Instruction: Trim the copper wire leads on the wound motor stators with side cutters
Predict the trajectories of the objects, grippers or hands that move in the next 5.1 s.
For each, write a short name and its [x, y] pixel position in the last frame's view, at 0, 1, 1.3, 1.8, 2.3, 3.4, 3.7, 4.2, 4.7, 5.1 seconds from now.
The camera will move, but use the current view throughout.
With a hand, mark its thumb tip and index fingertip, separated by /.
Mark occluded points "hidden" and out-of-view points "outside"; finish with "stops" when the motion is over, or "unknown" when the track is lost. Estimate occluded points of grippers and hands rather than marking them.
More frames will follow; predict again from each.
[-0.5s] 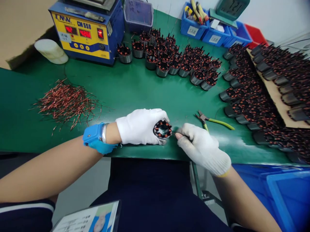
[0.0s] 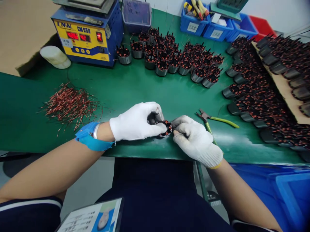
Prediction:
copper-wound motor stator: [164, 129] [162, 127] [161, 127] [167, 129] [167, 129] [167, 127] [165, 130] [175, 134] [179, 146] [181, 136]
left hand: [165, 128]/[161, 123] [167, 135]/[171, 119] [168, 136]/[171, 120] [171, 133]/[171, 126] [169, 131]/[171, 128] [167, 132]/[171, 126] [166, 138]/[175, 120] [178, 142]/[181, 128] [166, 131]/[164, 130] [171, 161]/[186, 144]
right hand: [175, 134]/[175, 139] [177, 136]/[175, 144] [181, 133]/[183, 141] [183, 128]/[181, 129] [180, 131]/[173, 129] [166, 134]/[174, 139] [169, 134]/[173, 141] [187, 143]/[186, 154] [195, 149]/[193, 159] [192, 143]/[189, 152]

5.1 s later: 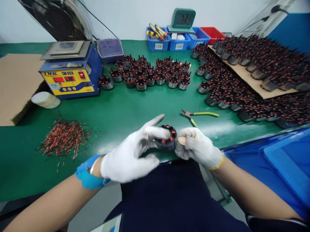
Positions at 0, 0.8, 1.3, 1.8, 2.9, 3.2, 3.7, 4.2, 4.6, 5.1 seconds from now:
copper-wound motor stator: [166, 137] [160, 155] [154, 137] [146, 135] [144, 127] [145, 126] [142, 127] [139, 133] [251, 71] [260, 49]
green-handled side cutters: [193, 117] [193, 117] [193, 117] [191, 118] [189, 122] [170, 141] [169, 132] stops
left hand: [162, 161]/[169, 143] [159, 138]/[162, 134] [164, 145]/[153, 122] [152, 138]/[153, 132] [152, 126]/[153, 129] [151, 126]/[152, 129] [152, 126]/[152, 127] [129, 102]/[130, 102] [143, 109]/[140, 108] [144, 112]/[140, 111]
right hand: [177, 140]/[179, 150] [168, 145]/[174, 153] [168, 138]/[166, 130] [193, 126]/[193, 124] [184, 137]/[177, 122] [171, 154]/[165, 145] [170, 143]/[166, 134] [140, 143]/[142, 133] [241, 72]/[245, 73] [239, 56]/[249, 48]

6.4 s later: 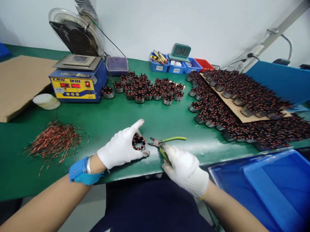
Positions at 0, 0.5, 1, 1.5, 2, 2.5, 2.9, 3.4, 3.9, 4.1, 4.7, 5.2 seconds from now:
copper-wound motor stator: [139, 142] [135, 134] [139, 138] [145, 143] [145, 144] [146, 146] [145, 147] [146, 149] [147, 149] [147, 149] [150, 150] [153, 151]
green-handled side cutters: [162, 146] [219, 137] [208, 135] stops
left hand: [148, 153]/[143, 120] [148, 141]/[135, 114] unknown
right hand: [169, 161]/[164, 146] [183, 136]/[194, 119] [131, 127]/[129, 116] [168, 131]/[163, 128] [155, 154]/[162, 160] [162, 144]/[164, 146] [155, 136]/[155, 136] [166, 137]/[169, 136] [157, 153]/[155, 149] [159, 152]/[156, 152] [164, 145]/[164, 144] [160, 152]/[160, 150]

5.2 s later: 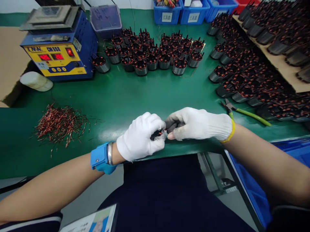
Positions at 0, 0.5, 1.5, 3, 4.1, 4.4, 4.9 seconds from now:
copper-wound motor stator: [159, 135] [158, 133] [159, 149] [150, 137] [141, 121] [141, 119] [142, 118]
green-handled side cutters: [234, 112] [234, 112] [234, 112] [234, 112] [217, 118] [217, 122] [180, 133]
right hand: [168, 136]/[168, 133] [164, 134]/[171, 139] [173, 145]/[181, 155] [179, 134]/[177, 133] [208, 140]/[219, 109] [221, 135]/[219, 110] [181, 142]/[171, 116]

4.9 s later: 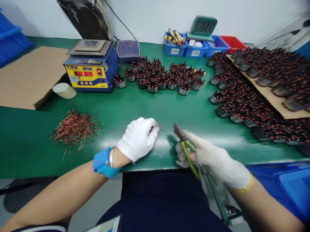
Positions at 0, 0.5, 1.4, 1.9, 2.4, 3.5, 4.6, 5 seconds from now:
copper-wound motor stator: [153, 130] [154, 130] [189, 110] [288, 83] hidden hidden hidden hidden
copper-wound motor stator: [185, 88] [185, 88] [185, 88] [185, 88] [181, 91] [159, 139] [162, 139] [158, 138]
green-handled side cutters: [186, 146] [170, 141] [212, 116] stops
left hand: [156, 128]/[155, 129] [156, 128]/[154, 129] [141, 108]/[140, 100] [152, 118]/[146, 103] [155, 120]/[143, 103] [160, 147]/[164, 128] [170, 144]/[161, 120] [164, 145]/[159, 114]
right hand: [188, 154]/[178, 130] [167, 148]/[156, 132] [188, 117]/[189, 110] [264, 80]/[277, 77] [177, 96]/[179, 94] [172, 145]/[175, 125] [173, 134]/[178, 140] [171, 132]/[163, 124]

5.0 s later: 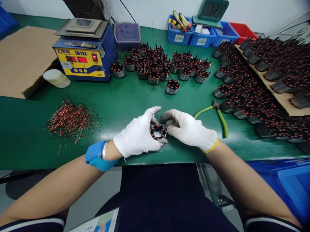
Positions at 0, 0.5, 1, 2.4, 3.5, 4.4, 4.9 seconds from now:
copper-wound motor stator: [158, 132] [156, 135] [157, 137] [156, 138] [162, 140] [164, 144] [164, 142]
left hand: [165, 140]/[160, 108] [162, 144]/[160, 108] [158, 149]/[163, 109] [158, 147]/[164, 112] [163, 144]/[163, 138] [165, 146]/[166, 145] [164, 144]/[167, 141]
right hand: [172, 127]/[164, 118] [168, 120]/[171, 125] [169, 123]/[172, 129] [168, 155]/[167, 124] [173, 140]/[168, 135] [185, 136]/[184, 137] [169, 144]/[176, 151]

